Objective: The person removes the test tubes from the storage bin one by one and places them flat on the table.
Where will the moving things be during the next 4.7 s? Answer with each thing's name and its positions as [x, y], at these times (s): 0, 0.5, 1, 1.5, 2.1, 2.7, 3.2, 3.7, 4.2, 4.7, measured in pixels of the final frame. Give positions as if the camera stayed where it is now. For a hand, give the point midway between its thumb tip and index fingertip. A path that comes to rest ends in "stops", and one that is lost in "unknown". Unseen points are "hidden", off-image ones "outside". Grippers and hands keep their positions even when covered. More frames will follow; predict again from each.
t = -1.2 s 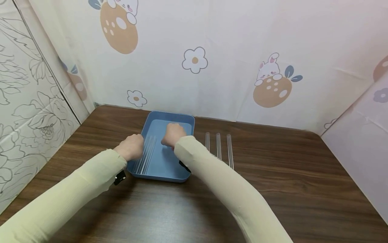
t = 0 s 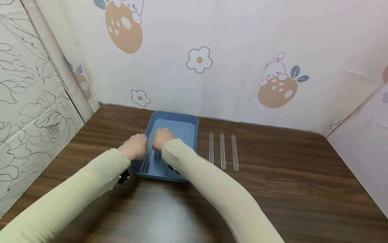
clear glass test tube: [152, 156] [167, 158] [174, 150] [181, 146] [193, 141] [209, 139] [219, 143] [232, 147] [241, 149] [248, 152]
right hand: [162, 145] [166, 145] [176, 140] [184, 136] [196, 132] [212, 132] [222, 137] [236, 140] [245, 143] [252, 146]

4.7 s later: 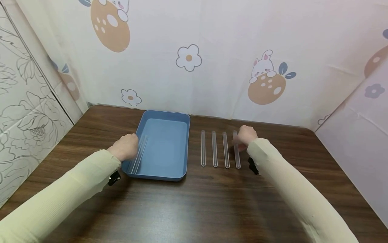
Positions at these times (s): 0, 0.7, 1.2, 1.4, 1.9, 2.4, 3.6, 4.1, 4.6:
right hand: [243, 143] [245, 145] [245, 146] [247, 142] [229, 132] [203, 130] [166, 140] [154, 145] [147, 148]

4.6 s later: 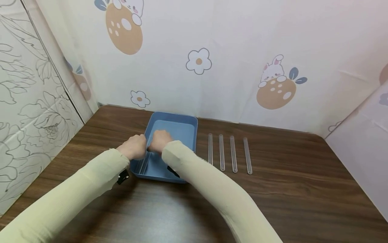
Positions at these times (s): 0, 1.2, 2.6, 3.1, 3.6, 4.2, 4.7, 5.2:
clear glass test tube: [148, 156] [162, 156] [197, 141] [210, 142] [223, 144] [238, 148] [248, 149] [260, 153]
right hand: [155, 149] [164, 149] [201, 134] [213, 136] [226, 139] [241, 142] [251, 144] [263, 149]

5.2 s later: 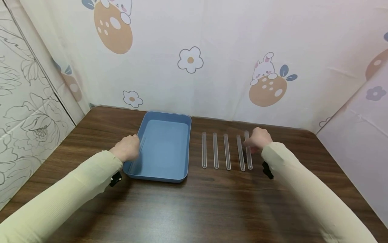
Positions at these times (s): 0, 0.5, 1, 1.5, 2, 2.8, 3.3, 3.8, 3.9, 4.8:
right hand: [255, 146] [258, 148] [259, 151] [260, 147] [247, 139] [220, 137] [205, 135] [193, 138] [191, 138] [161, 146]

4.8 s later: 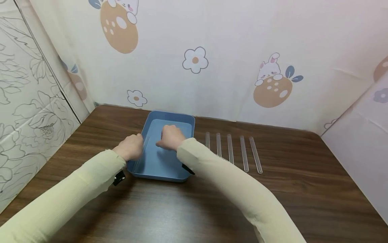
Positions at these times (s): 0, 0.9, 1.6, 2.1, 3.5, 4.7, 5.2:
clear glass test tube: [141, 155] hidden [156, 157] [161, 155] [199, 139] [229, 144] [244, 146]
right hand: [166, 145] [151, 145] [152, 147] [160, 147] [204, 136] [236, 141] [252, 144]

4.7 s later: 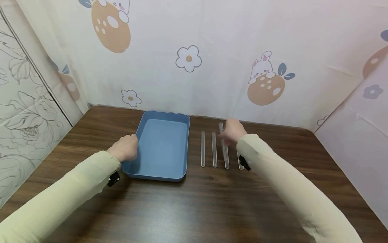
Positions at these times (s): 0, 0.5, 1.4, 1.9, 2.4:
clear glass test tube: [223, 142] [238, 144] [255, 147] [261, 149] [262, 151]
right hand: [230, 139] [245, 141] [262, 145] [270, 147] [271, 148]

